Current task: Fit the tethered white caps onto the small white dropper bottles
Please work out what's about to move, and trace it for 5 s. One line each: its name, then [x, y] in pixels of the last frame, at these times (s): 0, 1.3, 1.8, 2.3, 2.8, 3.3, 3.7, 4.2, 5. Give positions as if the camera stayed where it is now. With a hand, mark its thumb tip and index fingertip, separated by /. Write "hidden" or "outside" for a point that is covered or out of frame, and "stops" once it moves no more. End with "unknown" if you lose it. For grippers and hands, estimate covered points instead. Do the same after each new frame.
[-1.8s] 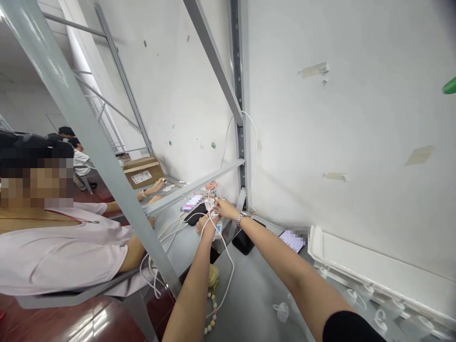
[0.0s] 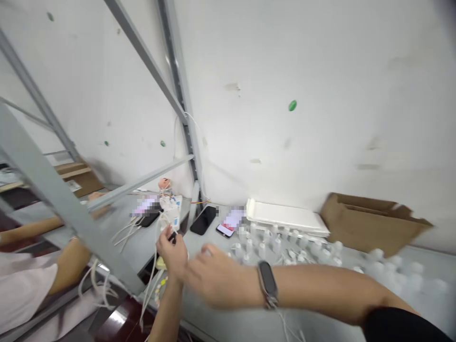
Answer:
small white dropper bottle: hidden hidden hidden hidden [320, 303] [317, 300] [310, 289] stops
tethered white cap: hidden hidden hidden [300, 284] [297, 277] [306, 281] stops
left hand: [178, 233]/[171, 222] [293, 270]/[296, 265] [290, 265]/[290, 262] [302, 290]/[296, 293] [299, 284]/[298, 286] [310, 279]/[304, 280] [308, 275]/[307, 277] [308, 276]/[304, 274] [306, 275]/[303, 274]
right hand: [192, 281]/[182, 274] [370, 260]/[359, 250] [390, 280]/[419, 297] unknown

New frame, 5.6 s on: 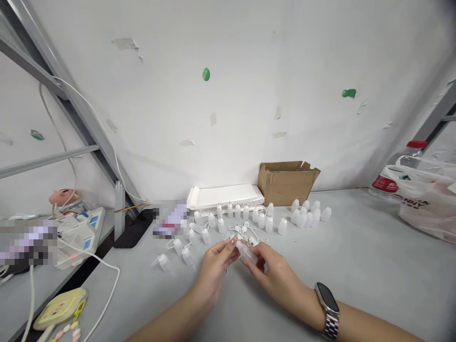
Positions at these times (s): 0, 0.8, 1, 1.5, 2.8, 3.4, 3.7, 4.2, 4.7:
left hand: [237, 239]/[243, 243] [240, 240]/[246, 239] [239, 238]/[246, 244] [239, 240]/[248, 241] [237, 238]/[245, 240] [236, 237]/[246, 250] [238, 238]/[246, 240] [237, 238]/[245, 244] [241, 242]/[249, 259]
right hand: [248, 260]/[249, 260] [242, 256]/[243, 261] [243, 260]/[246, 274] [243, 257]/[250, 262] [238, 263]/[243, 264] [247, 255]/[244, 261] [243, 258]/[247, 265] [245, 255]/[244, 259] [247, 257]/[250, 268]

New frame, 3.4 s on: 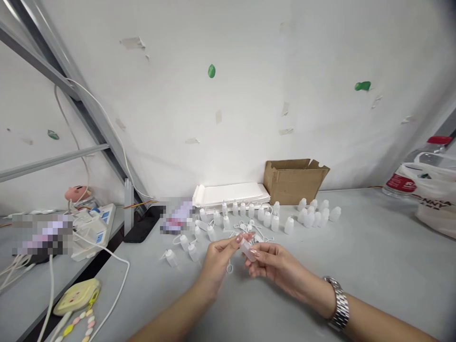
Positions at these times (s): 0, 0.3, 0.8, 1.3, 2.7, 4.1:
left hand: [242, 235]/[252, 248] [244, 236]/[252, 238] [242, 236]/[251, 242] [247, 240]/[255, 258] [243, 237]/[254, 243] [245, 237]/[254, 243]
right hand: [253, 253]/[250, 259] [249, 256]/[253, 263] [251, 253]/[249, 257] [253, 256]/[256, 266] [251, 252]/[250, 269] [251, 256]/[252, 268]

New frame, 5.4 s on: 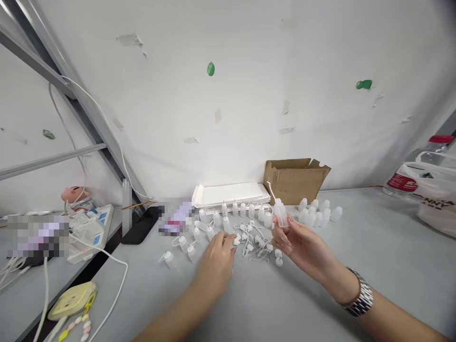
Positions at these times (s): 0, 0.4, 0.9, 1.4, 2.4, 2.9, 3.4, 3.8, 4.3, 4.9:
small white dropper bottle: [281, 216] [270, 226] [258, 252] [252, 266] [254, 262] [253, 255] [253, 253] [252, 254] [252, 256] [252, 260]
tethered white cap: [277, 201] [266, 214] [250, 234] [243, 250] [244, 250] [245, 248] [244, 245] [243, 244] [243, 246] [245, 250]
left hand: [231, 248]/[238, 239] [232, 245]/[239, 241] [243, 243]/[247, 237] [242, 240]/[242, 244] [243, 243]/[246, 242] [244, 241]/[244, 241] [245, 242]/[244, 238] [244, 242]/[243, 238] [244, 244]/[244, 244] [247, 244]/[247, 244]
right hand: [284, 215]/[273, 223] [275, 225]/[264, 234] [264, 249]/[253, 266] [258, 265]/[250, 285] [256, 261]/[255, 277] [252, 257]/[251, 265] [256, 248]/[250, 251] [257, 246]/[252, 267] [257, 248]/[253, 273] [255, 258]/[255, 275]

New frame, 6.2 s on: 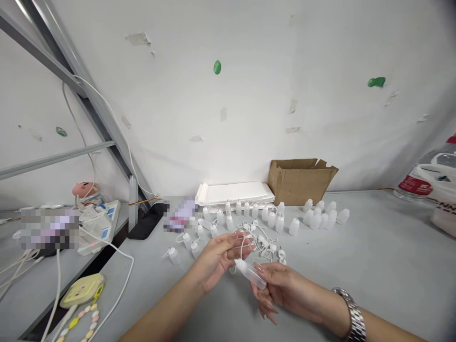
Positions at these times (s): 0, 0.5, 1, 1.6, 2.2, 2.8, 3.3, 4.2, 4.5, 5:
small white dropper bottle: [252, 275] [250, 275] [255, 257] [255, 257] [256, 254] [255, 256] [256, 254] [308, 229] [303, 236] [300, 234]
tethered white cap: [239, 263] [238, 264] [245, 245] [245, 244] [247, 244] [246, 246] [248, 243] [313, 225] [307, 232] [303, 228]
left hand: [240, 234]/[245, 235] [240, 236]/[238, 237] [238, 234]/[237, 236] [238, 234]/[238, 236] [240, 235]/[241, 237] [242, 238]/[244, 240] [233, 227]/[236, 231] [242, 247]/[245, 238] [248, 256]/[246, 245] [251, 259]/[253, 246]
right hand: [257, 267]/[256, 293] [256, 265]/[254, 292] [260, 250]/[256, 274] [261, 250]/[257, 272] [259, 247]/[259, 270] [259, 250]/[257, 272] [261, 247]/[257, 270] [302, 233]/[316, 242] [299, 238]/[311, 245] [329, 221]/[329, 218]

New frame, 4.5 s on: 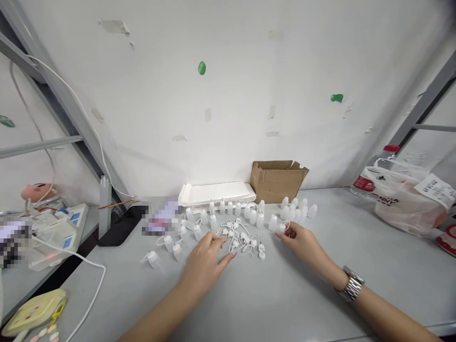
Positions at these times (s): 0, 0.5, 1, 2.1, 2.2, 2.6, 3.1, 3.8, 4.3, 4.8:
small white dropper bottle: hidden [297, 215] [294, 215] [244, 259] [245, 256] [242, 244] [242, 250] [240, 251] stops
left hand: [230, 252]/[229, 242] [234, 255]/[235, 242] [228, 250]/[232, 248] [227, 244]/[225, 243] [226, 246]/[228, 246] [230, 253]/[237, 252] [230, 244]/[230, 242] [230, 242]/[230, 241] stops
right hand: [276, 232]/[287, 237] [301, 215]/[301, 212] [288, 213]/[290, 214] [238, 264]/[240, 266] [239, 261]/[241, 263] [239, 249]/[238, 257] [240, 254]/[236, 249] [241, 257]/[233, 246] [241, 257]/[232, 248] [239, 258]/[237, 258]

